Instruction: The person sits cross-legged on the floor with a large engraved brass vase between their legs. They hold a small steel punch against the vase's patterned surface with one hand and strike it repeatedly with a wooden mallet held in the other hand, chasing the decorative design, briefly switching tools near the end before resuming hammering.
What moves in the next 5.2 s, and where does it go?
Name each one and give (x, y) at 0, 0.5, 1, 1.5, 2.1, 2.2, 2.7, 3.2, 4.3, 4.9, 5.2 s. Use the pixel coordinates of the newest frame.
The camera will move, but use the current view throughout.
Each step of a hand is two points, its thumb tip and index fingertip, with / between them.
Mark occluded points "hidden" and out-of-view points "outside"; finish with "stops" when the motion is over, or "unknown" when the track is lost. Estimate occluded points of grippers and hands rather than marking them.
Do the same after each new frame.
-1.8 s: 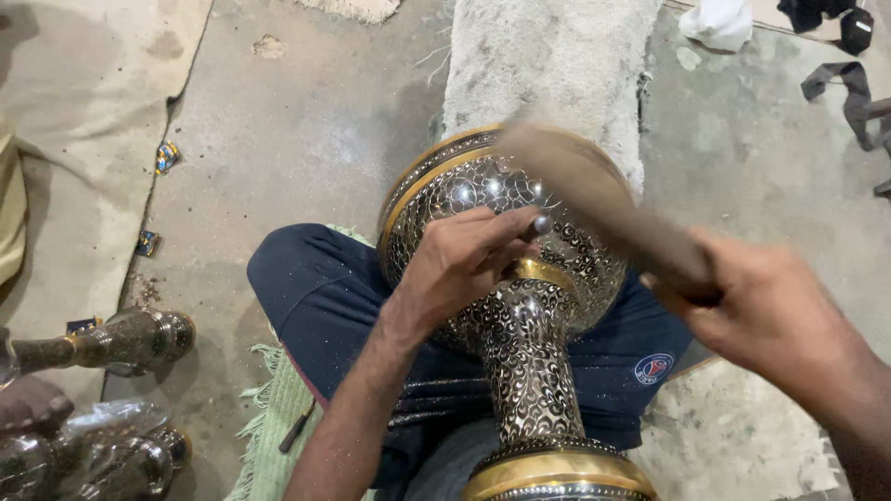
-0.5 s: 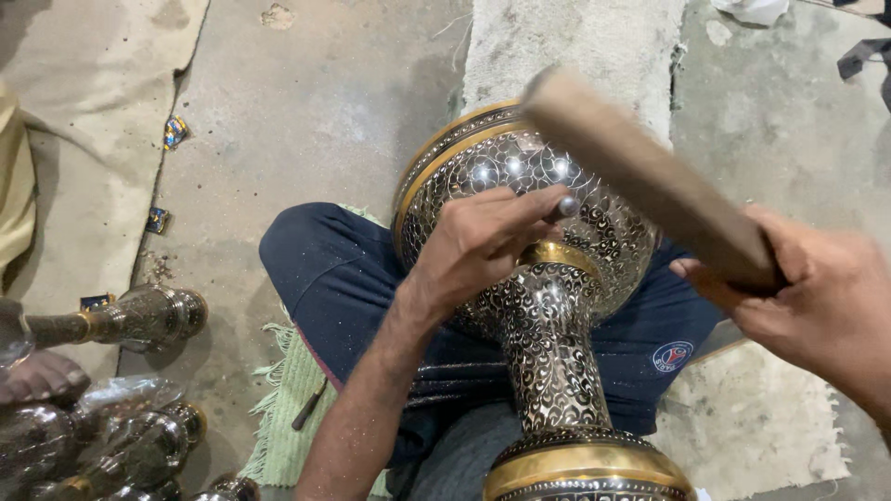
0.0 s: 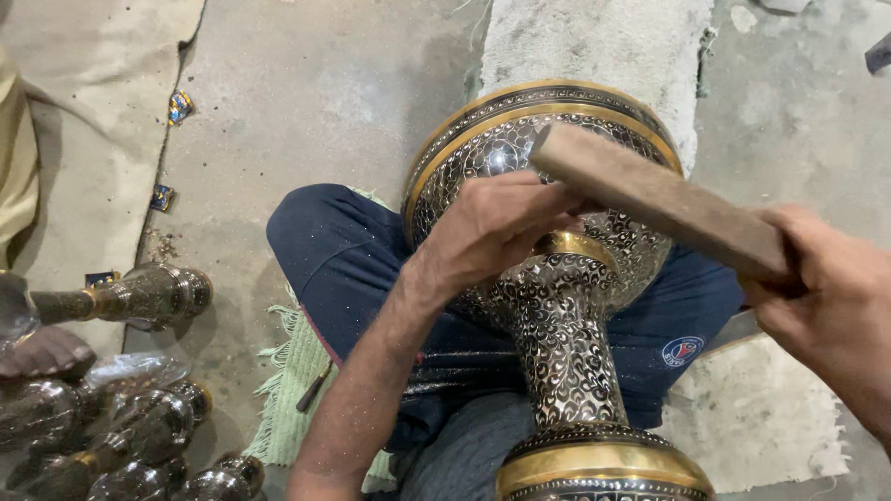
wooden mallet stick: (665, 203) (695, 225) (693, 206) (680, 214) (711, 202) (802, 206) (670, 225) (709, 234) (839, 271) (720, 229) (850, 261)
small steel punch: (585, 202) (587, 205) (589, 209) (594, 206) (599, 203) (601, 205) (605, 206) (610, 206) (615, 215) (598, 208) (606, 203)
left hand: (571, 222)/(595, 187) (580, 233)/(610, 193) (571, 228)/(590, 188) (577, 226)/(599, 188) (577, 229)/(598, 189) (576, 229)/(596, 192) (579, 229)/(605, 190) (584, 232)/(611, 196) (578, 235)/(609, 200) (576, 229)/(606, 192) (577, 232)/(605, 191)
right hand: (729, 267)/(733, 231) (742, 282)/(756, 274) (717, 290)/(734, 259) (734, 276)/(756, 268) (732, 270)/(754, 265) (729, 275)/(750, 270) (724, 284)/(748, 275) (720, 286)/(743, 279) (742, 269)/(755, 274) (778, 270)/(795, 288) (776, 275)/(794, 287)

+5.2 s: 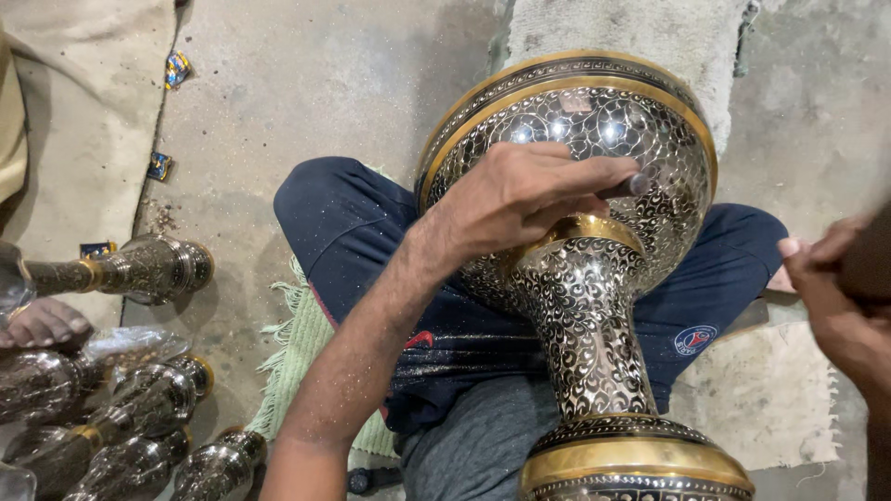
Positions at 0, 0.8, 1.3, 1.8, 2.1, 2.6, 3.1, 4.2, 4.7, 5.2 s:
wooden mallet stick: (870, 253) (782, 158) (710, 160) (668, 121) (681, 87) (630, 162) (663, 162) (696, 151) (692, 136) (708, 124)
small steel punch: (632, 185) (536, 128) (550, 167) (554, 177) (557, 177) hidden hidden (562, 182) stops
left hand: (599, 215)/(632, 171) (548, 165)/(553, 122) (566, 194)/(563, 149) (569, 200)/(563, 165) (567, 198)/(556, 175) (563, 205)/(558, 185) (569, 213)/(567, 175) (548, 204)/(561, 167) (559, 207)/(567, 165) (548, 204)/(560, 168)
right hand: (791, 265)/(810, 277) (758, 265)/(793, 243) (762, 227)/(791, 173) (781, 142)/(770, 124) (790, 146)/(764, 127) (756, 164)/(746, 139) (787, 171)/(776, 154) (753, 220)/(768, 181) (754, 209)/(771, 176) (712, 234)/(727, 198)

